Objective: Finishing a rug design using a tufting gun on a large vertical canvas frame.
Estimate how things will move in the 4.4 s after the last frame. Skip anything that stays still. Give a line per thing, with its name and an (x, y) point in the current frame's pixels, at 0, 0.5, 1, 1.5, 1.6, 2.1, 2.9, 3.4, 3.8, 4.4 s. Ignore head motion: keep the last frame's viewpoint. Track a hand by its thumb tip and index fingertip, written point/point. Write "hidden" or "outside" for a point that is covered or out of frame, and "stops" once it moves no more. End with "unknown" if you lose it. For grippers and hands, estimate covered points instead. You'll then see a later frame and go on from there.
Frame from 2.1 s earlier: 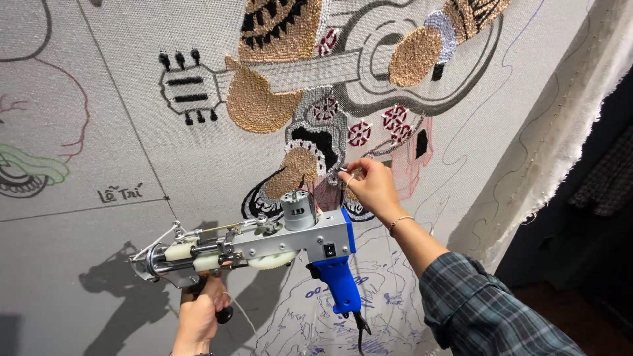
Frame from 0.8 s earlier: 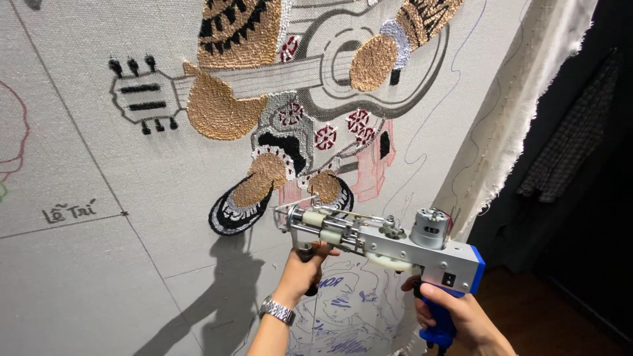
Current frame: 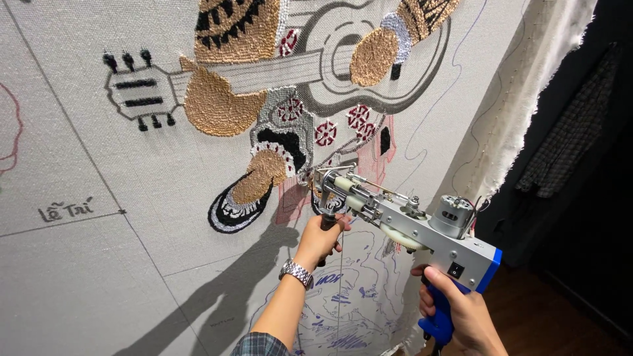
silver and blue tufting gun: (411, 228) (410, 225) (403, 221) (377, 221) (370, 221) (347, 221) (351, 222) (349, 220) (352, 219) (347, 221)
left hand: (347, 219)/(347, 221) (346, 221)/(346, 226) (340, 219)/(341, 223) (326, 210)/(326, 217) (322, 210)/(321, 215) (300, 203)/(292, 208) (285, 201)/(276, 203) (283, 199)/(277, 199) (288, 197)/(278, 199) (293, 194)/(282, 199)
right hand: (428, 269)/(416, 274) (426, 267)/(414, 273) (418, 262)/(406, 269) (381, 260)/(375, 264) (371, 263)/(368, 265) (340, 265)/(348, 268) (346, 255)/(333, 268) (346, 253)/(332, 266) (348, 252)/(334, 265) (337, 261)/(341, 268)

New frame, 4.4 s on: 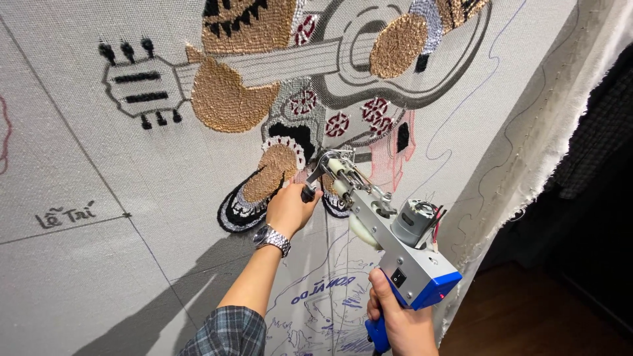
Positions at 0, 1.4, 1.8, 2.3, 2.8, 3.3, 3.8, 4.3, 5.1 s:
silver and blue tufting gun: (382, 227) (381, 221) (382, 221) (384, 220) (385, 219) (386, 217) (390, 221) (456, 242) (462, 251)
left hand: (321, 194)/(309, 198) (325, 187)/(314, 192) (325, 185)/(315, 190) (326, 183)/(316, 193) (327, 179)/(317, 194) (328, 176)/(316, 192) (330, 180)/(315, 193) (389, 214)/(391, 215) (375, 220)/(373, 210)
right hand: (373, 274)/(376, 280) (373, 274)/(383, 275) (373, 274)/(383, 279) (374, 273)/(383, 277) (375, 271)/(384, 275) (376, 271)/(385, 277) (381, 274)/(388, 275) (469, 303)/(461, 281) (480, 312)/(464, 292)

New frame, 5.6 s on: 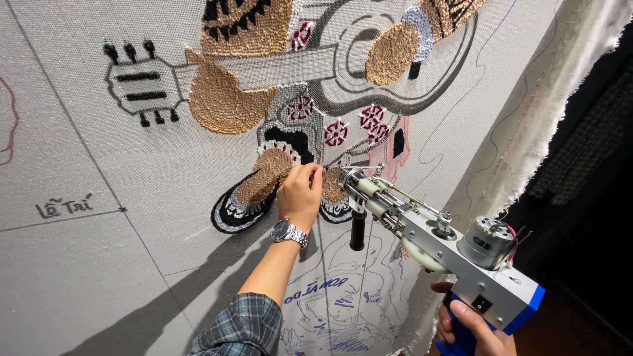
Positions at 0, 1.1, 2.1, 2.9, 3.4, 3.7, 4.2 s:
silver and blue tufting gun: (437, 244) (429, 239) (384, 229) (379, 227) (378, 223) stops
left hand: (321, 170)/(317, 169) (361, 224)/(360, 223) (342, 207)/(338, 208) (337, 198)/(335, 202) (336, 194)/(333, 195) (337, 192)/(333, 194) (335, 188)/(333, 190)
right hand: (454, 303)/(442, 285) (440, 296)/(423, 285) (382, 275)/(384, 271) (375, 275)/(377, 272) (374, 271)/(377, 278) (376, 270)/(377, 267) (375, 267)/(378, 276)

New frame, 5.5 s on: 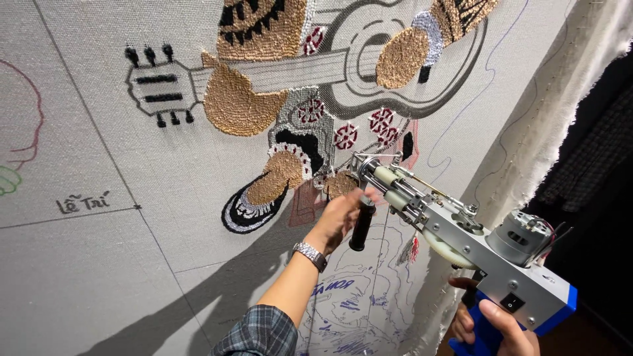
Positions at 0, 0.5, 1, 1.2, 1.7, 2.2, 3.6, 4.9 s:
silver and blue tufting gun: (459, 237) (452, 245) (438, 247) (433, 245) (425, 240) (394, 233) (386, 225) (381, 228)
left hand: (366, 198)/(377, 201) (344, 204)/(351, 200) (374, 232)/(370, 226) (370, 230)/(368, 229) (364, 226)/(361, 223) (348, 214)/(346, 214) (321, 202)/(313, 209) (325, 196)/(315, 212)
right hand: (487, 301)/(462, 281) (480, 309)/(458, 287) (457, 309)/(435, 292) (453, 306)/(430, 292) (438, 295)/(421, 287) (397, 283)/(393, 272) (392, 271)/(371, 278) (375, 273)/(373, 276)

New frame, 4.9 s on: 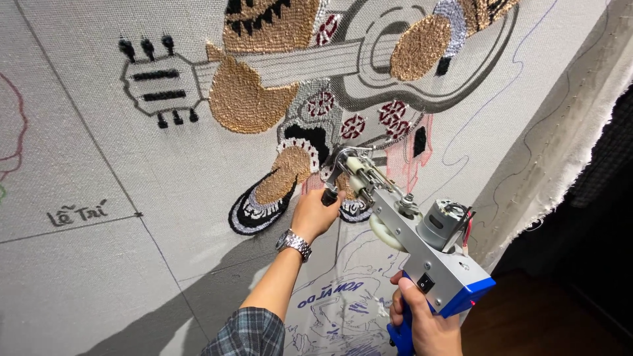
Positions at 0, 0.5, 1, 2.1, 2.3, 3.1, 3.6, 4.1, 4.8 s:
silver and blue tufting gun: (405, 230) (403, 226) (403, 224) (405, 226) (405, 226) (422, 233) (487, 259) (439, 266) (303, 299)
left hand: (345, 195)/(333, 211) (345, 191)/(332, 205) (345, 187)/(333, 204) (346, 183)/(334, 199) (347, 182)/(333, 200) (357, 194)/(351, 197) (409, 220)/(405, 223) (364, 252)/(363, 257) (260, 324)/(251, 315)
right hand: (402, 279)/(399, 281) (402, 279)/(401, 277) (402, 277)/(402, 277) (403, 277)/(404, 273) (404, 278)/(404, 274) (420, 287)/(415, 273) (515, 329)/(486, 302) (507, 329)/(468, 309) (358, 178)/(362, 174)

